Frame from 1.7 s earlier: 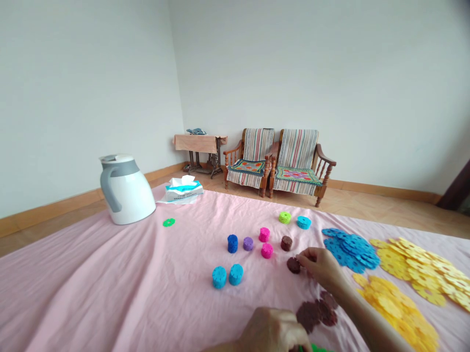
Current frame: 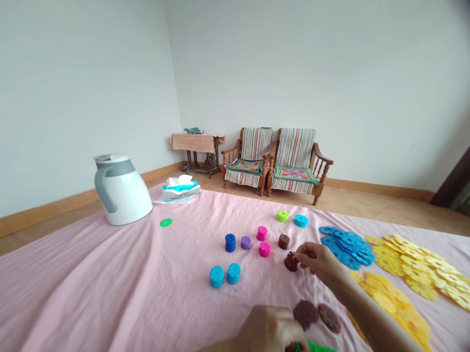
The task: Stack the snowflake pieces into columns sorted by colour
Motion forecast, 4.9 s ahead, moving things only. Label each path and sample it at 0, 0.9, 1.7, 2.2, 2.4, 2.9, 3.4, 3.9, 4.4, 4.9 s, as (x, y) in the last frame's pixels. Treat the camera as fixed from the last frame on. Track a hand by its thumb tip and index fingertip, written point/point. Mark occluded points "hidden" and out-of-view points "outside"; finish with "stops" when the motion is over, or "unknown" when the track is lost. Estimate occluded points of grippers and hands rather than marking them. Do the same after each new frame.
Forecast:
brown snowflake piece: hidden hidden (301, 299) (295, 263) (295, 255) (291, 260) stops
right hand: (295, 254)/(298, 260) (304, 267)/(310, 275) (304, 300)/(301, 299) (299, 261)/(299, 267) (298, 250)/(301, 258) (297, 254)/(301, 261) (295, 267)/(289, 245) (296, 267)/(287, 246) (318, 295)/(309, 289) (316, 310)/(305, 300)

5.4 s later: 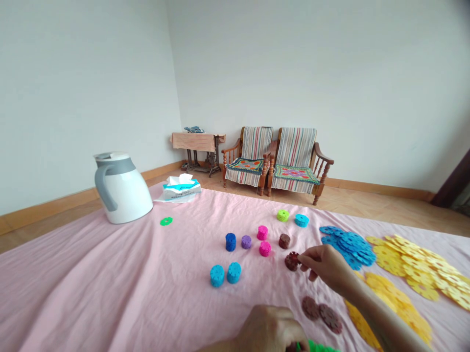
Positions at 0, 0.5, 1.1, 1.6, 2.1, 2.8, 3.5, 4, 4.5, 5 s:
brown snowflake piece: (309, 305) (309, 305) (309, 305) (308, 304) (296, 255) (291, 258) (291, 258) hidden hidden hidden
brown snowflake piece: hidden hidden hidden hidden (310, 310) (310, 310) (309, 309) (296, 253) (292, 255) (291, 255)
right hand: (297, 256)/(302, 271) (295, 254)/(303, 270) (322, 300)/(316, 294) (325, 311)/(316, 300) (298, 252)/(304, 258) (299, 248)/(303, 255) (321, 315)/(313, 303) (298, 248)/(302, 255) (297, 253)/(301, 258) (315, 287)/(315, 286)

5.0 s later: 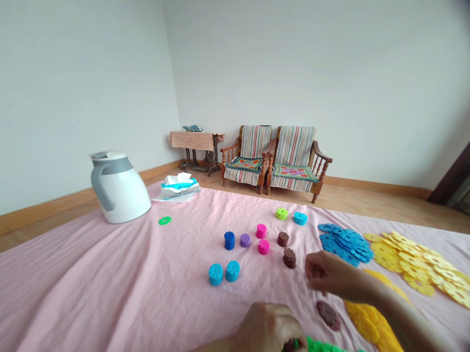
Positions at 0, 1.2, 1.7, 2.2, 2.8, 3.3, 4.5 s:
brown snowflake piece: (327, 313) (299, 254) (290, 252) stops
left hand: outside outside outside (290, 318)/(299, 321) (294, 269)/(296, 263) (292, 268)/(297, 257) (291, 267)/(300, 258)
right hand: (313, 284)/(313, 283) (297, 248)/(302, 254) (292, 249)/(298, 254) (301, 243)/(306, 257) (336, 295)/(341, 318) (340, 296)/(344, 316) (329, 297)/(331, 317)

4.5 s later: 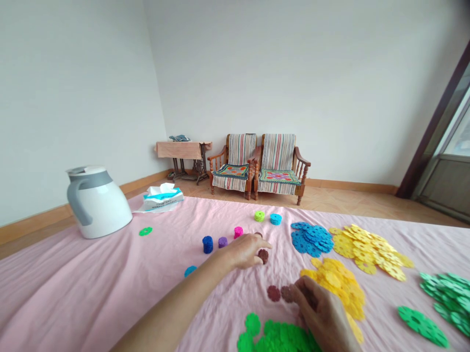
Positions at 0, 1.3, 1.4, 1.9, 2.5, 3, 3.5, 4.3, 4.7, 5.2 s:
dark red snowflake piece: (273, 292) (273, 292) (273, 292) (273, 292) (273, 292) (273, 292) (273, 292) (273, 292) (272, 297) (261, 249)
left hand: (262, 264)/(270, 255) (261, 263)/(267, 265) (261, 263)/(266, 265) (261, 265)/(272, 260) (261, 262)/(265, 265) (259, 260)/(267, 263) (259, 258)/(267, 265) (276, 305)/(278, 302) (275, 312)/(274, 296) (260, 255)/(264, 247)
right hand: (287, 284)/(290, 303) (285, 287)/(291, 307) (285, 287)/(291, 307) (285, 287)/(291, 308) (286, 287)/(292, 310) (285, 288)/(293, 311) (285, 287)/(294, 312) (293, 284)/(299, 303) (292, 283)/(297, 305) (291, 285)/(293, 303)

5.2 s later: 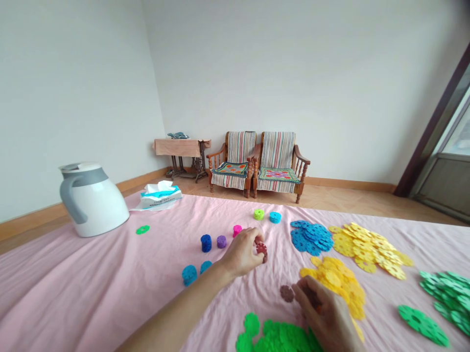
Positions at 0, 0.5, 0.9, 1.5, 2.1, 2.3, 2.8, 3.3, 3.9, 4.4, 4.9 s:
dark red snowflake piece: (261, 248) (262, 251) (262, 251) hidden hidden hidden hidden hidden (247, 235) (262, 274) (262, 264)
brown snowflake piece: (286, 293) (286, 293) (286, 293) (276, 265) (262, 250) (263, 251) (262, 251) (262, 251) (255, 237) (268, 277) (270, 269)
left hand: (259, 254)/(263, 246) (262, 256)/(267, 244) (285, 288)/(287, 282) (276, 275)/(280, 271) (262, 256)/(267, 254) (262, 255)/(267, 255) (264, 257)/(265, 254) (264, 257)/(265, 256) (261, 247)/(260, 241) (272, 296)/(273, 280) (273, 284)/(277, 274)
right hand: (291, 285)/(293, 303) (290, 286)/(292, 305) (300, 282)/(303, 296) (300, 284)/(304, 301) (299, 284)/(304, 303) stops

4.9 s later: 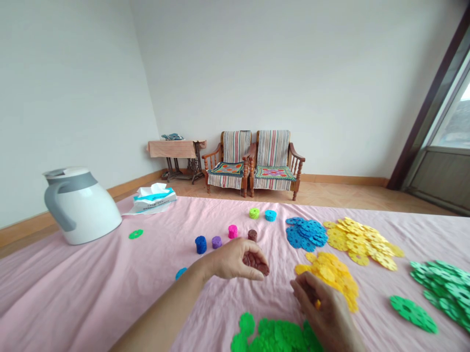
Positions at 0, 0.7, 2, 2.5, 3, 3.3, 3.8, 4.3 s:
dark red snowflake piece: (256, 264) hidden (251, 279) (254, 286) (254, 281) (259, 289) (257, 289) (256, 253)
brown snowflake piece: (263, 269) (260, 275) (257, 291) (257, 291) (257, 291) (257, 291) (259, 292) (257, 255)
left hand: (267, 283)/(271, 273) (267, 282)/(262, 287) (248, 292)/(254, 279) (253, 299)/(258, 284) (249, 285)/(256, 284) (252, 302)/(257, 287) (255, 299)/(262, 292) (254, 262)/(257, 257)

